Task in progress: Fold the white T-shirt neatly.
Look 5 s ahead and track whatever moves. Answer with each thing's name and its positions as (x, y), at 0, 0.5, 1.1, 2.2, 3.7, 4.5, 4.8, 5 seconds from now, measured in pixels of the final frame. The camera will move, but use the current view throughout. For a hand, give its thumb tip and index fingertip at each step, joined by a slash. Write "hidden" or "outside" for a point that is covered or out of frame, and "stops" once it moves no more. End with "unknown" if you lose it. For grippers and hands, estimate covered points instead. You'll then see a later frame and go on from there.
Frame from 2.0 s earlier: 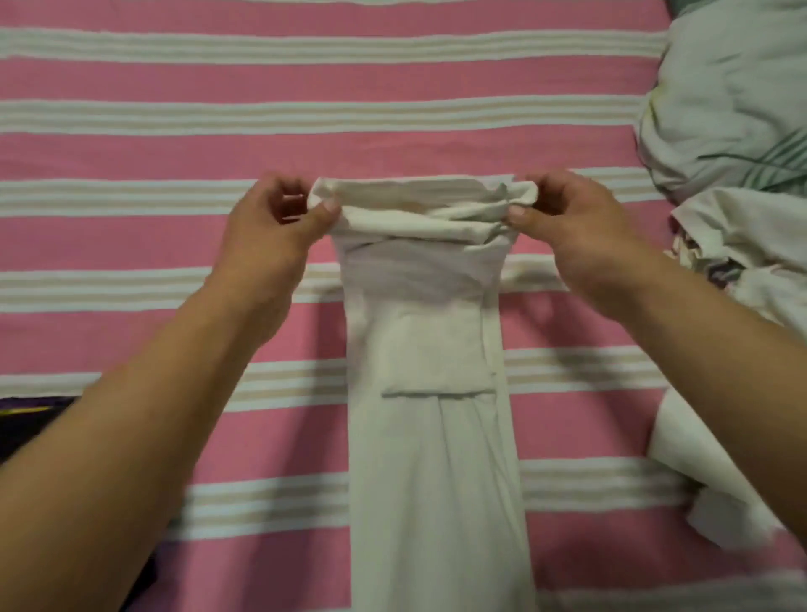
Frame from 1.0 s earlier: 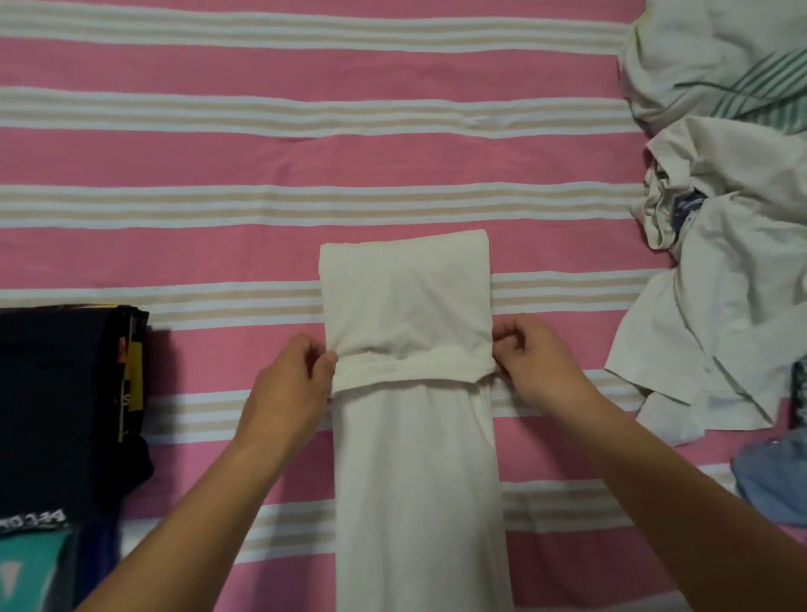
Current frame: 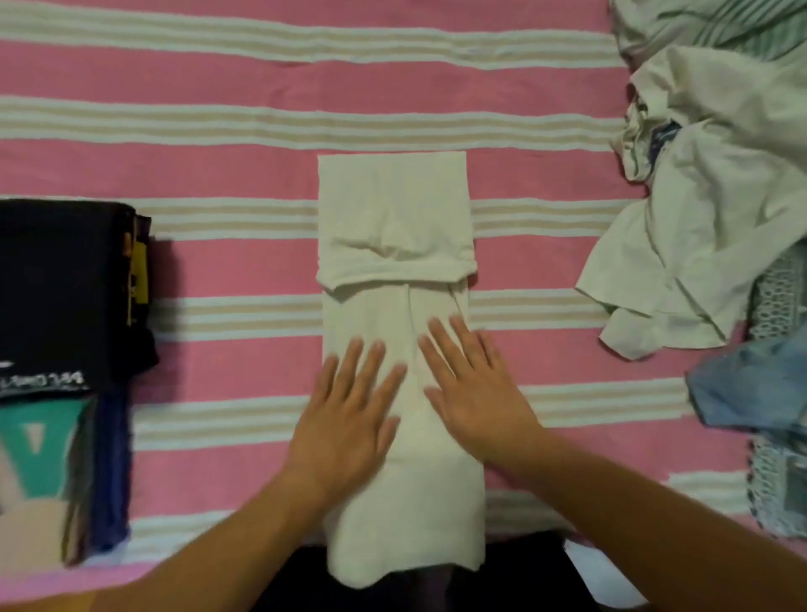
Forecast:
plain white T-shirt: (401, 360) (401, 308) (405, 342) (406, 352) (423, 413) outside outside outside
left hand: (397, 414)/(398, 358) (347, 552)/(369, 520) (351, 422)/(337, 400) (344, 514)/(375, 485) (362, 423)/(355, 376) outside (30, 478)/outside (14, 498)/outside
right hand: (429, 383)/(428, 333) (462, 544)/(435, 494) (467, 422)/(469, 399) (460, 499)/(430, 448) (463, 402)/(472, 354) (7, 516)/(11, 429) (51, 498)/(52, 416) (40, 542)/(65, 497)

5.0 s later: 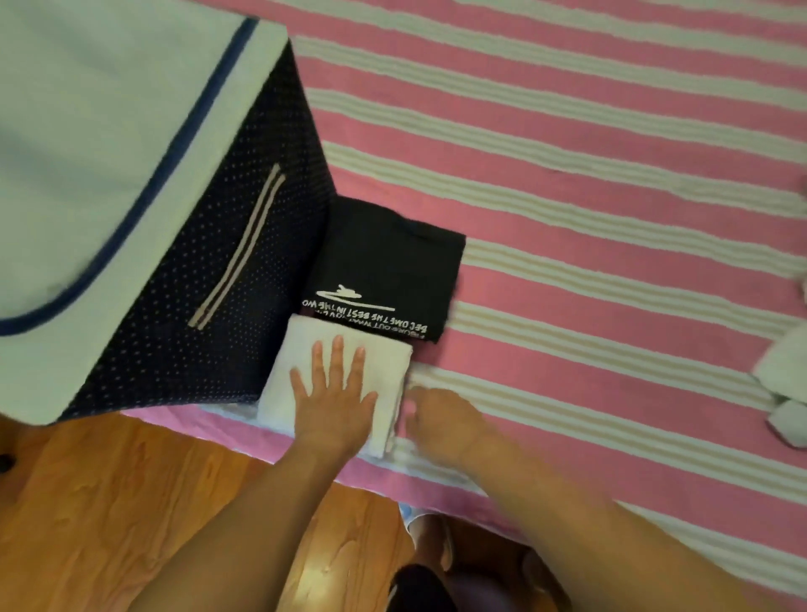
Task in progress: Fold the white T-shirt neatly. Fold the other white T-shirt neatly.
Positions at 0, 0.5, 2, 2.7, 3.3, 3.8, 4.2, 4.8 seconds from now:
plain white T-shirt: (338, 381) (384, 395) stops
white T-shirt with small chest print: (786, 372) (786, 372) (765, 484) (719, 406) (746, 316) (800, 141) (657, 207) (666, 270)
left hand: (367, 386)/(352, 346) outside unknown
right hand: (412, 411)/(407, 394) outside unknown

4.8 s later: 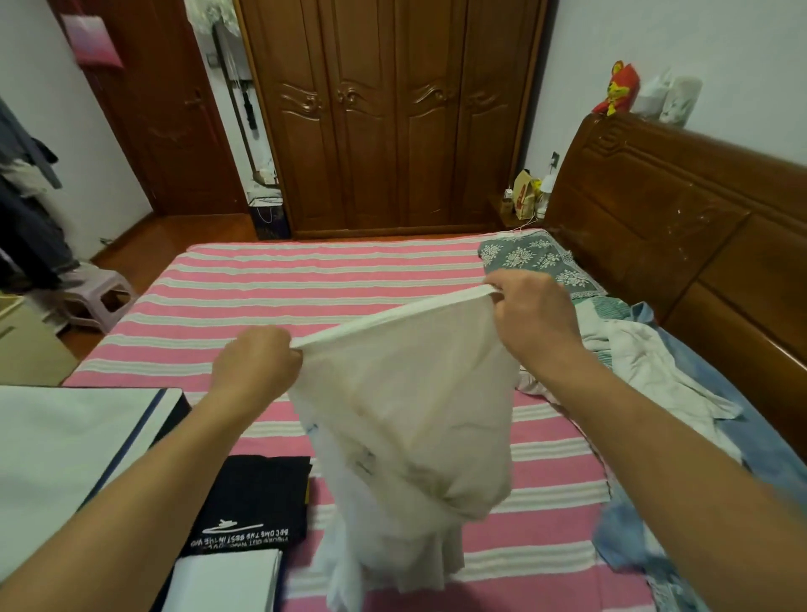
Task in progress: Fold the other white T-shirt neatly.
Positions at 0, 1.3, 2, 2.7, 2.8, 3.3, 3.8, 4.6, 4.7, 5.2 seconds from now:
white T-shirt with small chest print: (406, 442) (441, 533) (455, 573) (445, 455) (449, 394) (456, 327) (445, 480) (445, 504) (446, 502) (447, 509)
left hand: (286, 347)/(284, 367) outside outside (297, 421)/(305, 415) (284, 332)/(291, 326) (265, 348)/(268, 337) outside outside outside (458, 456)/(457, 445)
right hand: (507, 291)/(490, 287) outside/(615, 602) outside (616, 416)/(599, 406) (625, 332)/(605, 320) (674, 339)/(650, 327) (592, 590)/(582, 585) outside outside (542, 433)/(544, 437)

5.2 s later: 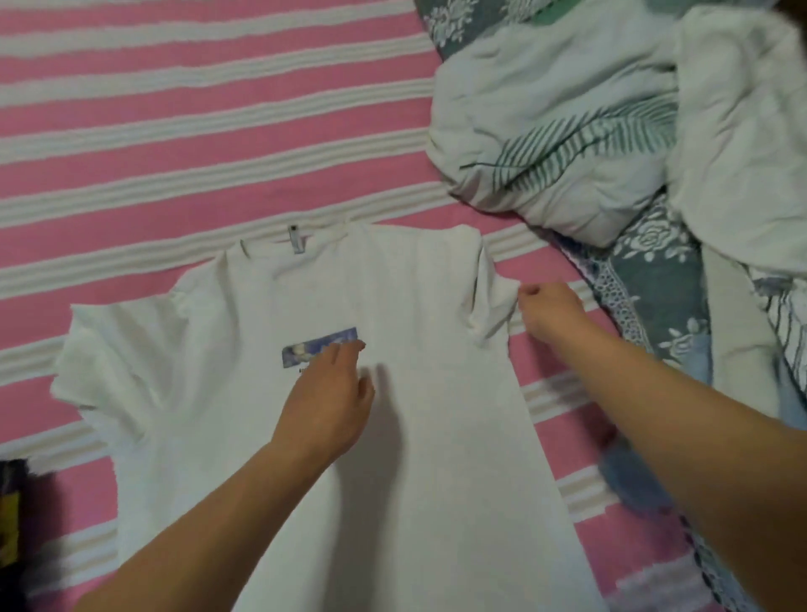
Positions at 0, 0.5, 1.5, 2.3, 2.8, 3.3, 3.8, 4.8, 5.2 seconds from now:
white T-shirt with small chest print: (353, 454) (371, 377) (361, 421) (327, 484) (299, 479) (293, 475) (277, 421) (275, 409) (291, 401)
left hand: (360, 375)/(358, 346) (424, 282)/(426, 250) (378, 307)/(377, 299) (286, 327)/(294, 263) (226, 364)/(226, 294) (254, 375)/(241, 305) (279, 297)/(285, 255) (308, 275)/(310, 261) (345, 248)/(346, 243)
right hand: (524, 292)/(524, 295) (556, 302)/(559, 321) (500, 370)/(504, 355) outside outside (398, 600)/(401, 563) (331, 350)/(368, 344) (336, 349)/(341, 366) (369, 340)/(371, 353)

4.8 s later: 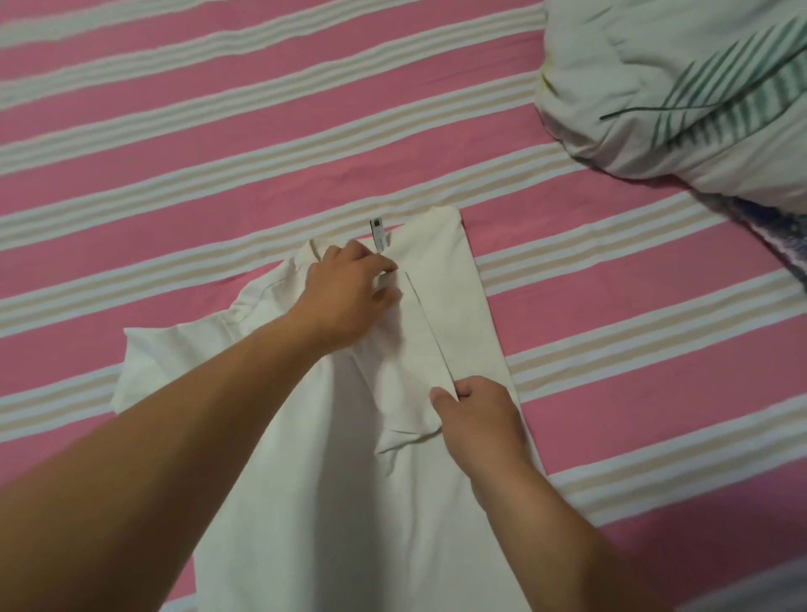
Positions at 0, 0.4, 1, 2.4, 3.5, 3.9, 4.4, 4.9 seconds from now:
white T-shirt with small chest print: (366, 467) (391, 464) (399, 461) (385, 512) (395, 535) (399, 526) (395, 531) (392, 582)
left hand: (394, 286)/(393, 266) (448, 248)/(448, 242) (414, 319)/(405, 273) (283, 537)/(246, 472) (286, 501)/(301, 513) (357, 494)/(368, 510) outside outside
right hand: (439, 385)/(450, 410) (489, 377)/(494, 395) (425, 311)/(421, 260) (349, 426)/(344, 433) (304, 362)/(303, 346) (334, 349)/(323, 333) (334, 409)/(349, 412) (314, 404)/(330, 400)

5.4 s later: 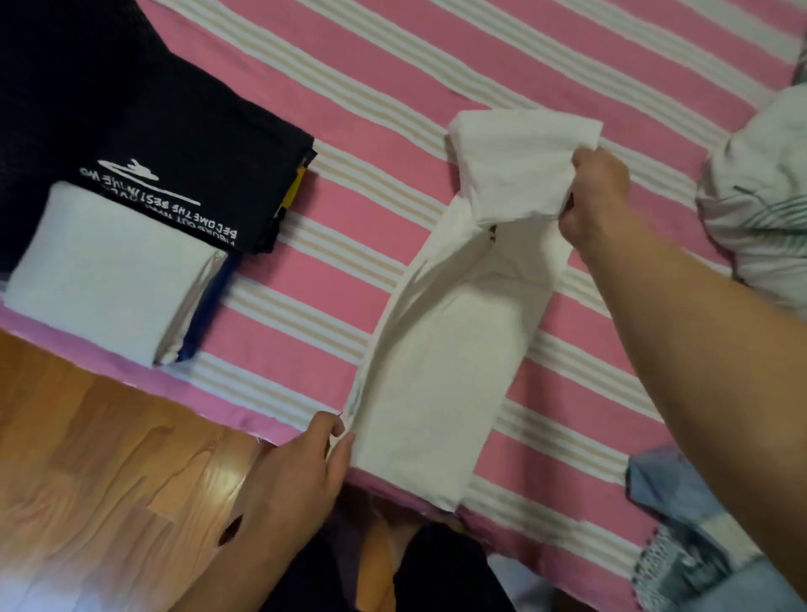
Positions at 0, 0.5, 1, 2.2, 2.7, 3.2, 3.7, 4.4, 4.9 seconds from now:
white T-shirt with small chest print: (460, 309) (488, 304) (500, 304) (512, 272) (538, 261) (505, 276) stops
left hand: (350, 439)/(337, 441) (459, 465)/(445, 475) (486, 502)/(461, 492) (555, 197)/(563, 155) (526, 183)/(530, 202) (516, 217)/(512, 223) (526, 203)/(521, 172) (535, 227)/(545, 194) (526, 141)/(516, 136)
right hand: (572, 167)/(561, 152) (612, 245)/(600, 234) (621, 261)/(613, 249) (617, 277)/(608, 275) (562, 216)/(570, 196) (534, 291)/(534, 279) (588, 218)/(591, 202) (590, 190)/(602, 187) (588, 179)/(593, 178)

